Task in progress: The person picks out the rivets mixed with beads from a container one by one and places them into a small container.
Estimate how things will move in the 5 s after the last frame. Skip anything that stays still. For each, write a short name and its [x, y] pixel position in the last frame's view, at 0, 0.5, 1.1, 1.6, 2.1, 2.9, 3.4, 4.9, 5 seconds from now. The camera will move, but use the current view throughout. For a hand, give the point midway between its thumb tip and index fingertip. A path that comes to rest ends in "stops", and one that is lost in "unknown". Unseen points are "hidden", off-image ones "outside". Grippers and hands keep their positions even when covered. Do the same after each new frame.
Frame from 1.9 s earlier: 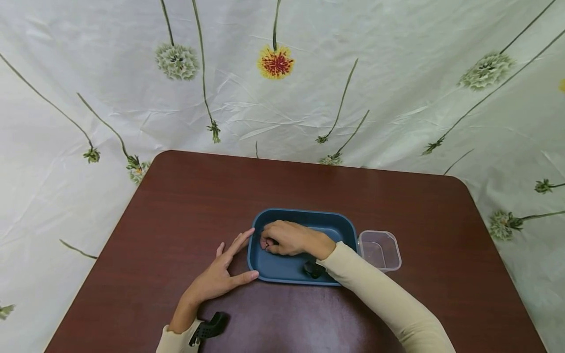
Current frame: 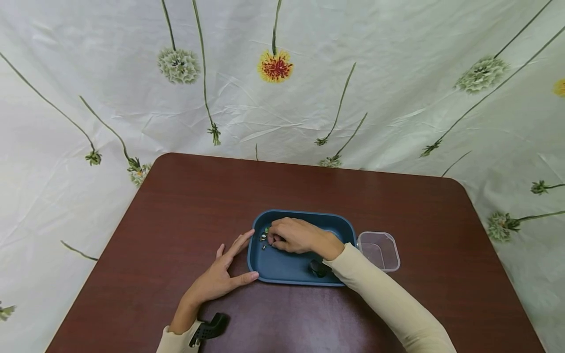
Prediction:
small metal rivet: [277, 237] [281, 235] [294, 238] [308, 236] [335, 235] [363, 239] [376, 254] stops
right hand: [261, 244] [270, 239] [283, 240] [297, 239] [322, 238] [351, 239] [357, 243] [341, 239] [339, 239]

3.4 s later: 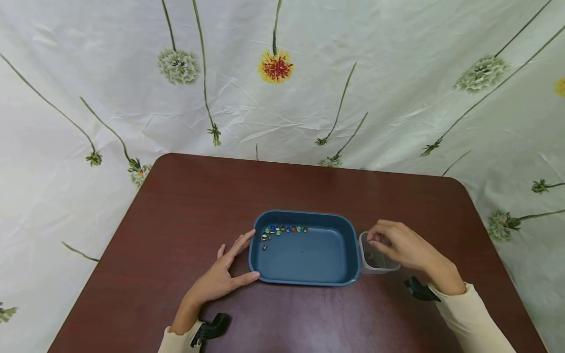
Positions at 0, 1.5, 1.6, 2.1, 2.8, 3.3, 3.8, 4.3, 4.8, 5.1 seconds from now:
right hand: [358, 243] [342, 239] [340, 239] [329, 238] [307, 239] [296, 238] [286, 239] [278, 240] [270, 238] [262, 238]

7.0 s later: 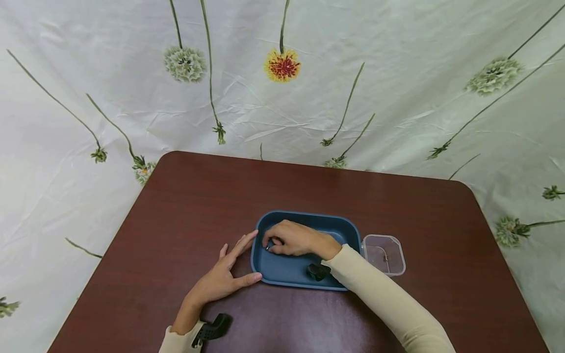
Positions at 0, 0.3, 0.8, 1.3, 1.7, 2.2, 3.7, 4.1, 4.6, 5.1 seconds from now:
small metal rivet: [267, 247] [269, 248] [269, 247] [269, 246] [268, 245] [269, 243] [312, 234] [326, 235] [345, 236] [363, 237]
right hand: [254, 248] [255, 250] [256, 248] [256, 247] [256, 246] [258, 242] [301, 236] [314, 237] [333, 237] [351, 239]

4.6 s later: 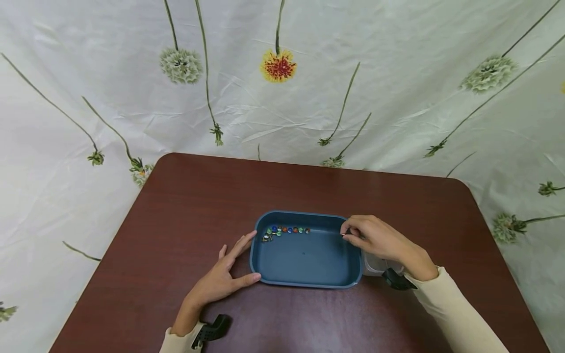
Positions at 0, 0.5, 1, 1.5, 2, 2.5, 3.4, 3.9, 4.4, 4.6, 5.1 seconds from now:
small metal rivet: [343, 235] [361, 236] [373, 244] [370, 259] [370, 259] [370, 259] [370, 259] [370, 259] [370, 259] hidden hidden
right hand: [331, 237] [349, 238] [361, 244] [361, 245] [361, 245] [361, 244] [346, 235] [330, 232] [315, 231] [307, 232] [289, 235]

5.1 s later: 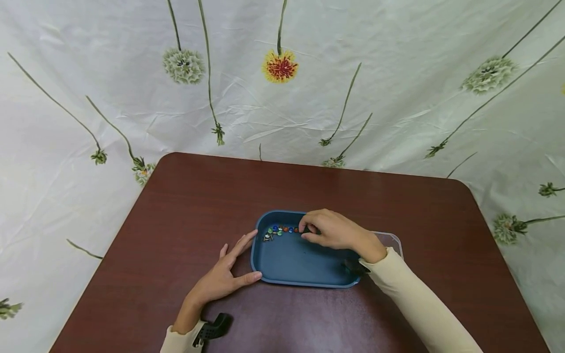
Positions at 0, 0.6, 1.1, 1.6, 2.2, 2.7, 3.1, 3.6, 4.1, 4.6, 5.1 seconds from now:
small metal rivet: [272, 236] [272, 236] [272, 236] [272, 236] [271, 238] [272, 238] [275, 239] [283, 238] [289, 238] [301, 239] [324, 239]
right hand: [290, 234] [274, 237] [262, 239] [260, 237] [259, 239] [260, 240] [263, 241] [270, 239] [276, 240] [289, 241] [312, 241]

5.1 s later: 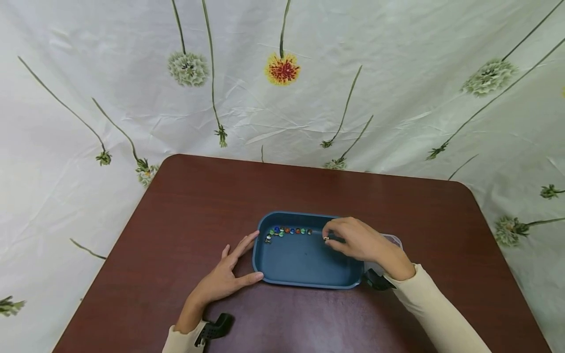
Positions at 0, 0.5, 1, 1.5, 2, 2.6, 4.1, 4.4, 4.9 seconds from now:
small metal rivet: [326, 239] [350, 237] [364, 241] [375, 243] hidden hidden hidden hidden hidden
right hand: [313, 242] [338, 240] [352, 243] [361, 245] [360, 244] [357, 241] [320, 233] [306, 233] [292, 233]

